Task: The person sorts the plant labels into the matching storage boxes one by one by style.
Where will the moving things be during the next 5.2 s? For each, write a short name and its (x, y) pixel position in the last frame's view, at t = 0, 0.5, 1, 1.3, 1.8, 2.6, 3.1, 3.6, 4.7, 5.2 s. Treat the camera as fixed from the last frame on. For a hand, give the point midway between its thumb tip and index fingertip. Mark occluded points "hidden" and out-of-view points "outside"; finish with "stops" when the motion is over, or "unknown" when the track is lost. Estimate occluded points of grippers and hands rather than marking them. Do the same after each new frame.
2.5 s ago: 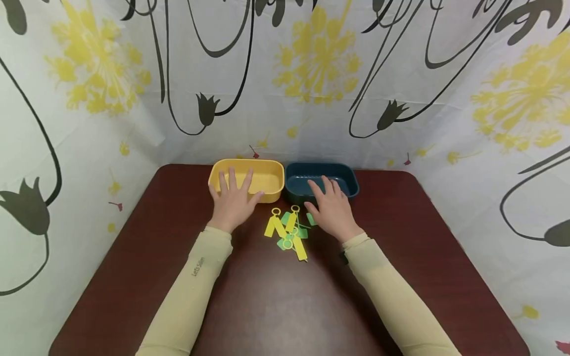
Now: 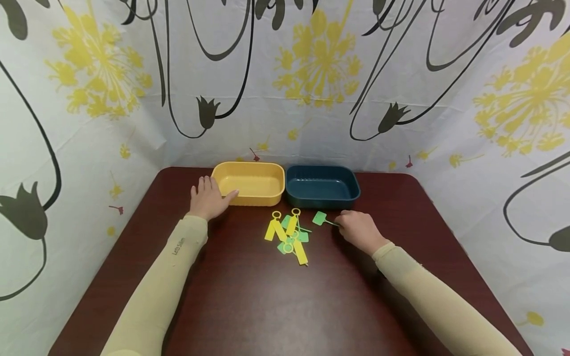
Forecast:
green T-shaped plant label: (322, 219) (321, 219) (311, 200) (309, 190) (310, 181) (307, 184) (303, 189) stops
right hand: (343, 226) (345, 222) (337, 204) (335, 194) (334, 185) (328, 185) (324, 188) (321, 192) (326, 181) (324, 184)

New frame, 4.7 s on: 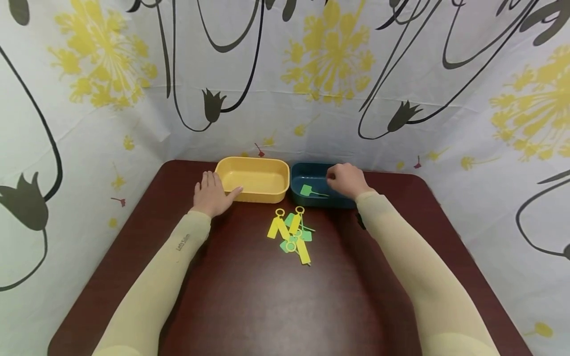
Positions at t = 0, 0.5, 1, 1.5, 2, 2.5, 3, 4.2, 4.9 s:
green T-shaped plant label: (292, 221) (292, 221) (292, 221) (292, 221) (292, 222) (293, 222) (296, 217) (303, 187) (313, 179)
right hand: (332, 180) (330, 183) (324, 202) (323, 227) (320, 231) (319, 229) (323, 222) (331, 195) (337, 183)

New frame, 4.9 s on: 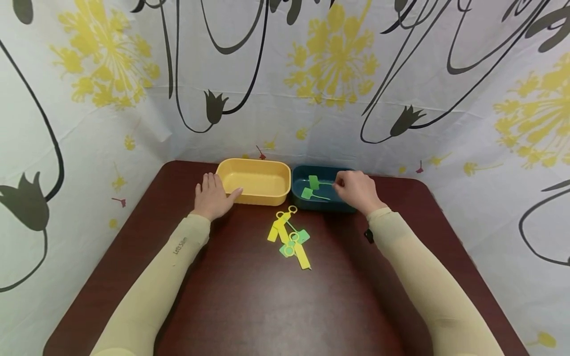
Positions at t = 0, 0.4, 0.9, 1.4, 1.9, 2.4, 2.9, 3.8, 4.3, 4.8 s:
right hand: (339, 186) (339, 186) (341, 190) (338, 192) (337, 193) (336, 194) (337, 193) (332, 192) (325, 204) (320, 222)

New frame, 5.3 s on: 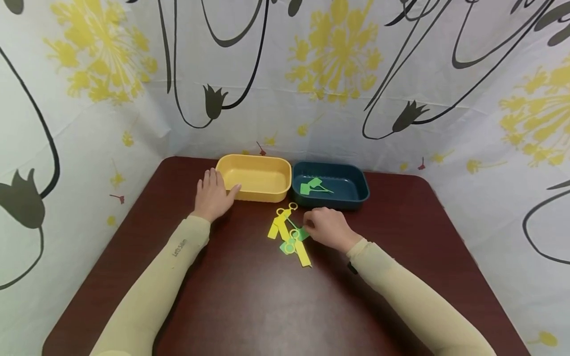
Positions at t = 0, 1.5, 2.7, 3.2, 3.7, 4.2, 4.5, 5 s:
green T-shaped plant label: (301, 233) (303, 237) (305, 220) (304, 209) (303, 205) (304, 198) (307, 190) (312, 181)
yellow plant label with ring: (301, 251) (301, 251) (308, 242) (309, 230) (311, 222) (311, 219) (308, 218) (302, 221)
right hand: (310, 227) (299, 226) (313, 211) (315, 201) (314, 197) (316, 189) (318, 182) (324, 170)

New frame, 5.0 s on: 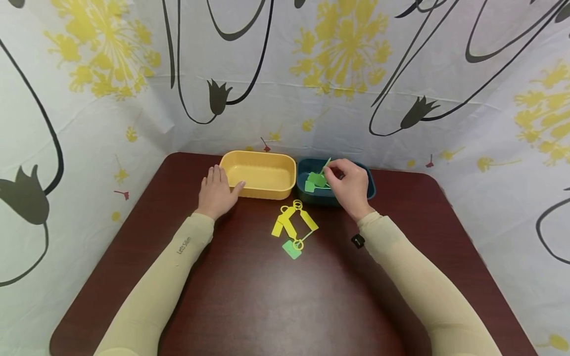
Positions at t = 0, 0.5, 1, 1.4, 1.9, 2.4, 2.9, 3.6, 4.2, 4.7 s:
green T-shaped plant label: (317, 179) (320, 175) (319, 177) (322, 185) (319, 189) stops
right hand: (330, 168) (331, 163) (328, 165) (332, 174) (335, 180) (337, 180) (338, 177) (332, 174) (322, 187) (315, 207)

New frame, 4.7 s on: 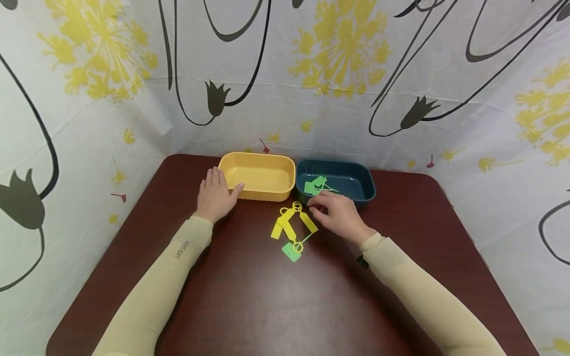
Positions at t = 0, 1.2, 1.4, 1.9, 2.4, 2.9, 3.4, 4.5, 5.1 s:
green T-shaped plant label: (293, 251) (291, 250) (290, 249) (292, 247) (292, 244) (294, 226) (298, 206) (317, 179) (321, 185)
right hand: (314, 209) (315, 241) (316, 242) (318, 242) (320, 240) (322, 225) (327, 208) (344, 183) (344, 181)

